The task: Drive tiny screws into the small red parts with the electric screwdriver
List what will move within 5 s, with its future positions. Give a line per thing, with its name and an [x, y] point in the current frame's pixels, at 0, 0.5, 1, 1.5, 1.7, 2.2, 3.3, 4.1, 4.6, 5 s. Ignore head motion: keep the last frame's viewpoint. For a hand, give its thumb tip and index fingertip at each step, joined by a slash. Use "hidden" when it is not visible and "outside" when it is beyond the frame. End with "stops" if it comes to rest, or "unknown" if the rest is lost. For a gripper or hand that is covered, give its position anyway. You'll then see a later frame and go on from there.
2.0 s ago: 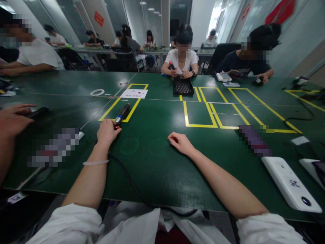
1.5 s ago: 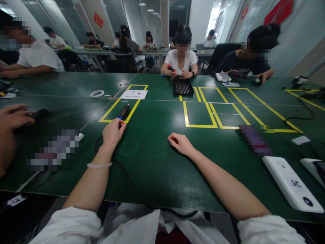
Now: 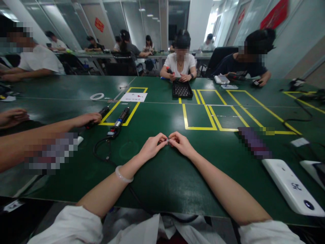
black and blue electric screwdriver: [120, 121] [120, 121] [123, 120] [149, 124] [162, 129] [169, 133] [166, 130] [108, 122] [107, 122] [109, 120]
left hand: [167, 143]/[168, 141] [133, 127]/[128, 120] [124, 133]/[119, 129] [149, 137]/[144, 127] [159, 142]/[157, 130] [164, 148]/[165, 133] [161, 143]/[161, 131] [109, 133]/[101, 127] [108, 134]/[102, 130] [109, 128]/[105, 127]
right hand: [169, 141]/[169, 139] [168, 143]/[168, 141] [167, 144]/[167, 142] [169, 144]/[168, 141] [169, 143]/[170, 140] [166, 147]/[167, 146] [168, 144]/[166, 144] stops

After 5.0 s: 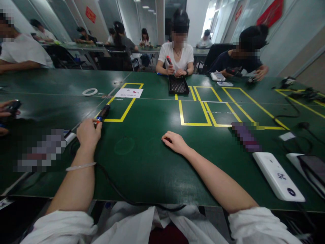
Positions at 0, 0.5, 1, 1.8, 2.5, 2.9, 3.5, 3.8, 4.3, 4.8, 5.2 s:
black and blue electric screwdriver: [102, 115] [102, 118] [102, 118] [102, 118] [102, 118] [102, 118] [102, 118] [98, 119] [101, 118] [125, 119] [155, 125]
small red part: hidden [160, 131] [163, 137] [164, 136] [163, 136] stops
left hand: [103, 124]/[99, 123] [159, 133]/[161, 131] [164, 139]/[163, 135] [163, 138]/[162, 135] [163, 138]/[163, 134] [163, 137]/[163, 135] [113, 122]/[102, 116] [105, 129]/[94, 128] [114, 129]/[104, 128] [134, 130]/[126, 125] [155, 139]/[153, 127]
right hand: [164, 140]/[162, 142] [165, 140]/[164, 141] [164, 141]/[162, 137] [165, 139]/[163, 135] [164, 138]/[165, 134] [164, 138]/[165, 135] [165, 138]/[165, 135] [165, 139]/[165, 136] stops

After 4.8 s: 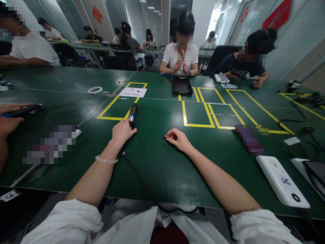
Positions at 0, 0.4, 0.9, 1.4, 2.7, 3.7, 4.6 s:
black and blue electric screwdriver: [132, 117] [161, 124] [168, 128] [169, 128] [106, 114] hidden [104, 116]
left hand: [137, 129]/[129, 124] [158, 138]/[157, 126] [163, 143]/[164, 130] [165, 143]/[166, 129] [107, 126]/[99, 118] unknown
right hand: [167, 139]/[168, 136] [167, 140]/[166, 137] [166, 143]/[165, 142] [165, 141]/[166, 142] [168, 139]/[168, 141] [168, 139]/[168, 141] [164, 144]/[162, 139]

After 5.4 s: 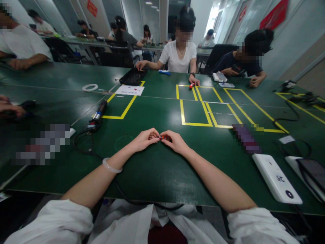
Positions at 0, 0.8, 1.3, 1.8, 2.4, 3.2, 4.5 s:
black and blue electric screwdriver: [99, 115] [99, 115] [99, 115] [99, 114] [133, 116] [166, 127] [138, 117]
left hand: [160, 140]/[159, 138] [161, 140]/[161, 137] [129, 120]/[126, 116] [107, 125]/[94, 122] [137, 128]/[130, 121] [160, 143]/[162, 130] [135, 129]/[131, 121]

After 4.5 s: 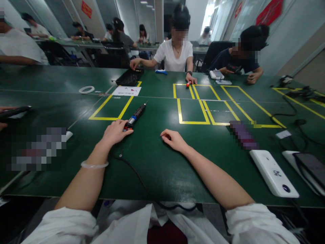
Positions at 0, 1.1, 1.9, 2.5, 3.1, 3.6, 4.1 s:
black and blue electric screwdriver: [135, 118] [98, 116] [94, 118] stops
left hand: [132, 130]/[128, 122] [100, 128]/[92, 128] [161, 134]/[163, 129] [160, 137]/[160, 134] [161, 138]/[163, 133] [160, 136]/[161, 134] [112, 124]/[100, 118]

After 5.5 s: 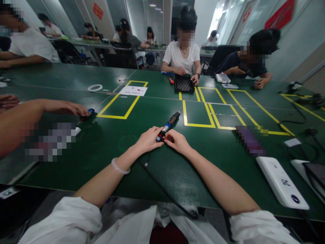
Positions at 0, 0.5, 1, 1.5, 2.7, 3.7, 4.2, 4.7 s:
black and blue electric screwdriver: [168, 126] [169, 127] [170, 127] [165, 123] [116, 112] [115, 115] stops
left hand: [162, 143]/[165, 129] [163, 144]/[166, 129] [165, 141]/[165, 129] [159, 136]/[158, 125] [114, 122]/[109, 123] [164, 141]/[168, 133] [164, 141]/[164, 138] [164, 141]/[164, 138]

